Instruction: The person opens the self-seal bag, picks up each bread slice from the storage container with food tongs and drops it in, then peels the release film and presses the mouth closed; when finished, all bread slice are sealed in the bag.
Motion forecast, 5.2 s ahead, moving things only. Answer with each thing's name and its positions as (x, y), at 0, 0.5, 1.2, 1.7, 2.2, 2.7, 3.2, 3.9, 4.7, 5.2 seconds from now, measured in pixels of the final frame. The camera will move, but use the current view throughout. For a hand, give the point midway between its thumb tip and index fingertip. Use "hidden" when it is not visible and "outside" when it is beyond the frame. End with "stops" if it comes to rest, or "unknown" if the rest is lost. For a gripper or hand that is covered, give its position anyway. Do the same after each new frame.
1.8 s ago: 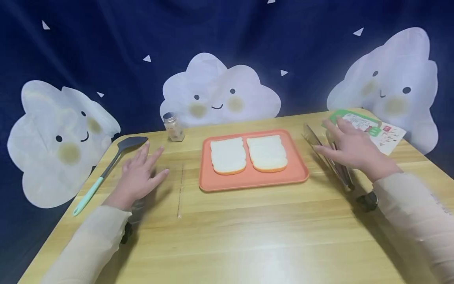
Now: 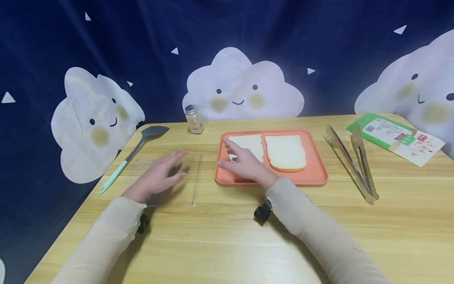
left hand: (184, 163) (184, 163) (185, 170) (183, 175) (183, 176) unknown
right hand: (218, 150) (203, 159) (193, 167) (190, 171) (191, 174) stops

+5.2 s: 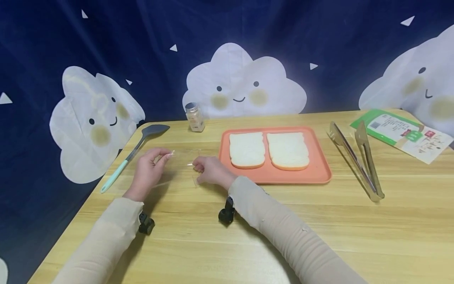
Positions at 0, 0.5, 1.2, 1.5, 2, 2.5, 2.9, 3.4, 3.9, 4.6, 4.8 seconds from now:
metal food tongs: (361, 161) (361, 161) (361, 161) (361, 161) (361, 161) (361, 161) (361, 161) (360, 162) (358, 161) (341, 156) (326, 156)
left hand: (167, 154) (165, 155) (171, 161) (171, 161) (173, 159) (173, 161) (173, 161) (174, 162) (175, 163) stops
right hand: (193, 175) (191, 175) (213, 156) (251, 146) (311, 142) (360, 145) (366, 149) (361, 154) (360, 156) (341, 154) (327, 155)

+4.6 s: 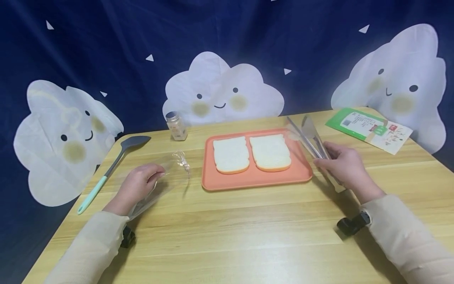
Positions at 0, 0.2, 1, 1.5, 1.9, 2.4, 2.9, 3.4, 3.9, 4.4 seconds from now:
metal food tongs: (319, 154) (305, 154) (271, 167) (265, 169) (264, 168) (262, 168) (260, 167) (258, 165) (249, 162) (241, 161)
white bread slice: (232, 155) (232, 155) (232, 155) (232, 155) (232, 155) (232, 155) (230, 154) (228, 153) (224, 151) (217, 150)
right hand: (319, 151) (307, 153) (273, 167) (267, 169) (264, 169) (262, 168) (259, 169) (256, 168) (250, 168) (243, 170)

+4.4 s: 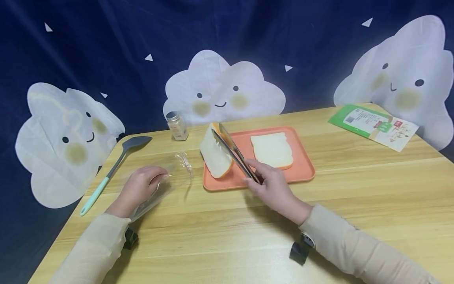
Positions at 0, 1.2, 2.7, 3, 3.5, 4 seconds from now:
metal food tongs: (241, 162) (225, 170) (256, 162) (262, 160) (259, 167) (251, 178)
white bread slice: (217, 151) (209, 152) (233, 143) (238, 145) (231, 153) (221, 167)
right hand: (243, 171) (230, 180) (263, 168) (272, 166) (272, 173) (264, 182)

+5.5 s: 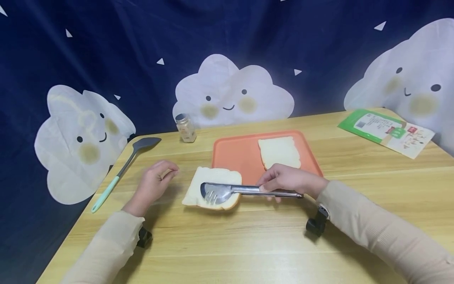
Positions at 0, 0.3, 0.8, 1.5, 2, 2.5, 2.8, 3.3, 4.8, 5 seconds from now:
metal food tongs: (247, 190) (247, 189) (245, 187) (237, 188) (232, 184) (230, 184) (229, 187) (226, 184) (232, 182) (236, 180)
white bread slice: (213, 189) (213, 188) (212, 185) (204, 188) (200, 180) (198, 180) (197, 184) (196, 180) (203, 182) (206, 182)
right hand: (257, 193) (257, 192) (254, 190) (247, 189) (242, 188) (240, 187) (237, 189) (235, 186) (241, 185) (245, 184)

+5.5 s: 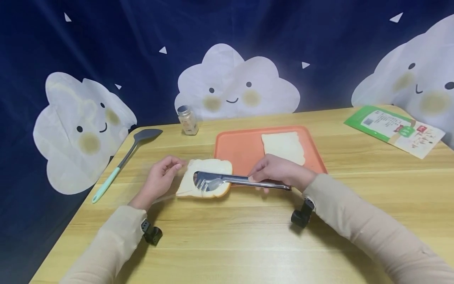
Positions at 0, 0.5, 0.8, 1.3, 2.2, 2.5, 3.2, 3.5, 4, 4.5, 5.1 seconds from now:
clear self-seal plastic bag: (165, 181) (167, 178) (169, 177) (169, 177) (168, 177) (168, 177) (167, 177) (171, 177) (168, 173) stops
metal food tongs: (238, 181) (232, 177) (232, 179) (227, 180) (228, 177) (227, 179) (226, 177) (223, 177) (223, 175) (217, 175) (218, 176)
white bread slice: (205, 178) (199, 174) (199, 177) (195, 177) (195, 176) (195, 177) (194, 177) (191, 178) (191, 171) (186, 173) (187, 173)
right hand: (249, 182) (241, 179) (242, 181) (237, 181) (237, 179) (236, 180) (236, 178) (232, 178) (230, 178) (223, 178) (224, 179)

